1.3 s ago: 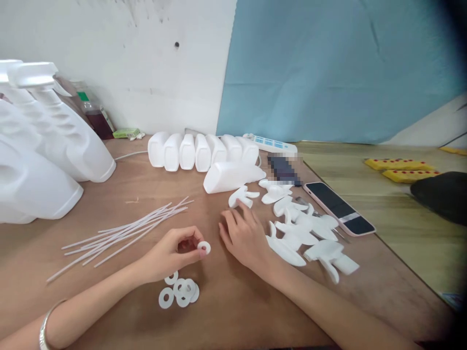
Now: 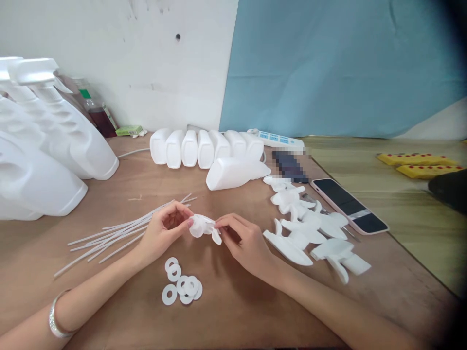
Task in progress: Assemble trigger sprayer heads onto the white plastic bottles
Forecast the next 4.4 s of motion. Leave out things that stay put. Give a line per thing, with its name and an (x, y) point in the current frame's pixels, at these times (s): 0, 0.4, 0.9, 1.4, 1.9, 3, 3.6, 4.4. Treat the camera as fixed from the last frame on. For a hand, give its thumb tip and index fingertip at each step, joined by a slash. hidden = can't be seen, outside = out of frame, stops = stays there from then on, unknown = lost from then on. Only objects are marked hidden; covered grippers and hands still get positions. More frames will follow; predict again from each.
white ring gasket: (196, 227) (199, 229) (207, 238) (207, 242) (207, 245) (209, 238) (210, 232) (210, 233)
white trigger sprayer head: (204, 227) (207, 231) (207, 239) (205, 245) (208, 246) (215, 241) (211, 236) (212, 237)
left hand: (194, 218)/(191, 218) (197, 227)/(193, 228) (202, 247)/(202, 244) (203, 251)/(207, 244) (202, 251)/(208, 250) (199, 245)/(210, 237) (142, 229)/(136, 235) (193, 209)/(191, 213)
right hand: (225, 229)/(217, 231) (225, 230)/(217, 231) (210, 254)/(206, 236) (208, 253)/(208, 243) (210, 253)/(207, 248) (207, 253)/(213, 229) (212, 243)/(212, 229) (211, 245)/(212, 230)

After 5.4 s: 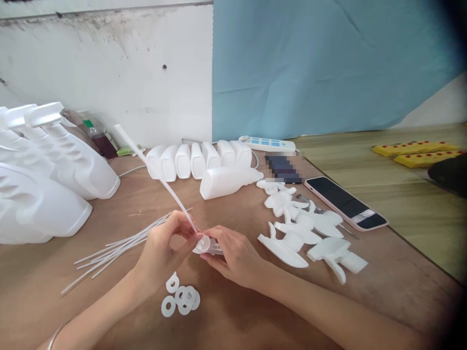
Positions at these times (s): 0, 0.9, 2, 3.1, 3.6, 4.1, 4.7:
white trigger sprayer head: (207, 246) (208, 246) (204, 246) (226, 218) (229, 216) (252, 199) (224, 243)
thin white dip tube: (158, 178) (148, 183) (190, 183) (198, 162) (191, 183) (201, 178) (202, 222)
white plastic bottle: (155, 161) (155, 161) (154, 162) (116, 181) (107, 180) (124, 189) (141, 199)
left hand: (198, 235)/(193, 234) (201, 234)/(196, 238) (158, 182)/(147, 153) (83, 191)/(89, 190) (75, 192)/(81, 192) unknown
right hand: (205, 252)/(205, 240) (205, 253)/(204, 240) (209, 253)/(202, 237) (229, 223)/(229, 214) (239, 223)/(230, 214) (249, 205)/(254, 202) (217, 238)/(219, 221)

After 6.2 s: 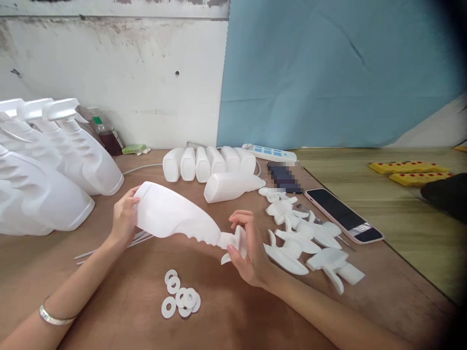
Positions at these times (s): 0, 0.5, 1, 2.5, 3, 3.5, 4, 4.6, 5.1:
white trigger sprayer head: (235, 243) (232, 228) (238, 237) (236, 240) (235, 242) (232, 245) (226, 226) (229, 233) (235, 240)
white plastic bottle: (174, 214) (168, 205) (171, 210) (168, 210) (166, 210) (160, 210) (154, 203) (159, 207) (157, 199)
left hand: (140, 197)/(147, 188) (133, 195)/(134, 190) (137, 198)/(138, 193) (134, 199)/(135, 191) (138, 194)/(134, 187) (128, 197)/(125, 190) (121, 192)/(120, 190) (128, 191)/(128, 192) (177, 228)/(173, 194)
right hand: (231, 243)/(232, 224) (225, 232)/(233, 218) (229, 228)/(231, 221) (226, 224)/(230, 238) (222, 227)/(225, 238) (216, 240)/(222, 239) (237, 223)/(225, 212) (232, 222)/(229, 255) (233, 230)/(228, 262)

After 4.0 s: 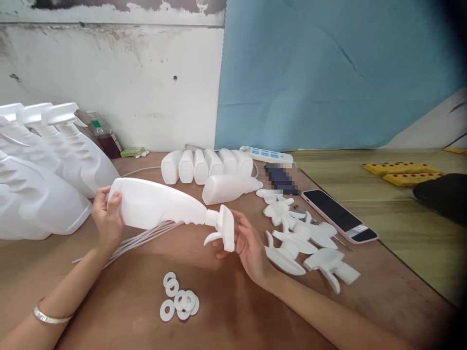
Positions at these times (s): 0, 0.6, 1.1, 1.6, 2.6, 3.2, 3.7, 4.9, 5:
white trigger sprayer head: (223, 227) (226, 234) (231, 241) (225, 263) outside outside outside stops
white plastic bottle: (153, 205) (158, 210) (155, 202) (137, 218) (63, 204) (63, 200) stops
white trigger sprayer head: (283, 260) (283, 260) (283, 260) (283, 260) (283, 260) (283, 260) (283, 260) (212, 251) (210, 252)
left hand: (120, 195)/(119, 193) (126, 194)/(127, 195) (176, 231)/(171, 196) (194, 232)/(201, 234) (80, 188)/(21, 168) (66, 193)/(6, 177) (160, 268)/(166, 262) (184, 248)/(181, 247) (187, 239)/(184, 236)
right hand: (235, 225)/(223, 214) (230, 224)/(228, 256) (231, 231)/(227, 264) (226, 253)/(224, 277) (213, 256)/(211, 268) (212, 258)/(213, 268) (223, 243)/(216, 236) (211, 259)/(212, 229) (209, 262)/(210, 234)

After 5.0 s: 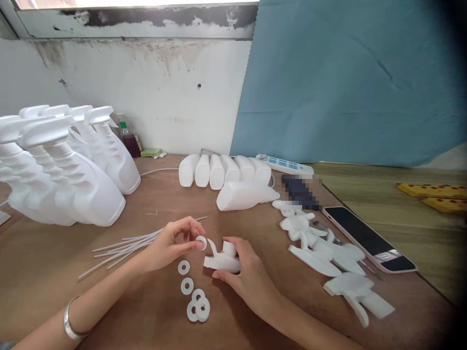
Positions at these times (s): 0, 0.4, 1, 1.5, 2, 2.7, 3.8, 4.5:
white ring gasket: (201, 243) (214, 248) (221, 261) (219, 260) stops
white trigger sprayer head: (223, 259) (218, 262) (215, 263) (212, 262) stops
thin white dip tube: hidden hidden hidden hidden hidden hidden (171, 218) (185, 211)
left hand: (203, 242)/(199, 239) (217, 248)/(210, 247) (222, 275)/(220, 251) (218, 270)/(217, 265) (217, 269)/(216, 261) (179, 225)/(171, 227) (164, 226)/(158, 233) (196, 226)/(192, 225)
right hand: (220, 269)/(224, 241) (223, 266)/(220, 245) (214, 274)/(222, 244) (219, 269)/(215, 263) (218, 271)/(221, 261) (217, 270)/(221, 252) stops

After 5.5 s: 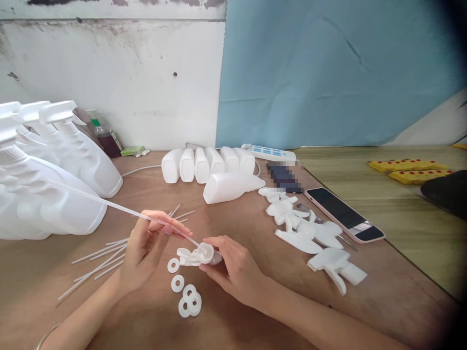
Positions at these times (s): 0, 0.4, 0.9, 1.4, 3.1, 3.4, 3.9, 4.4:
white trigger sprayer head: (199, 256) (200, 256) (206, 258) (210, 258) (237, 228) (264, 223) (267, 223) (280, 214)
thin white dip tube: (128, 210) (130, 212) (191, 190) (221, 251) (184, 173) (211, 172) (213, 170) (224, 175)
white plastic bottle: (171, 166) (171, 166) (171, 166) (171, 166) hidden (141, 172) (138, 174) (140, 179)
left hand: (170, 228)/(173, 225) (174, 232)/(180, 229) (204, 245)/(205, 249) (203, 247)/(199, 256) unknown
right hand: (205, 264)/(204, 248) (205, 265)/(205, 248) (205, 267)/(203, 248) (204, 268)/(204, 253) (235, 229)/(243, 216) (263, 217)/(266, 210) (264, 215)/(269, 211) (280, 201)/(285, 201)

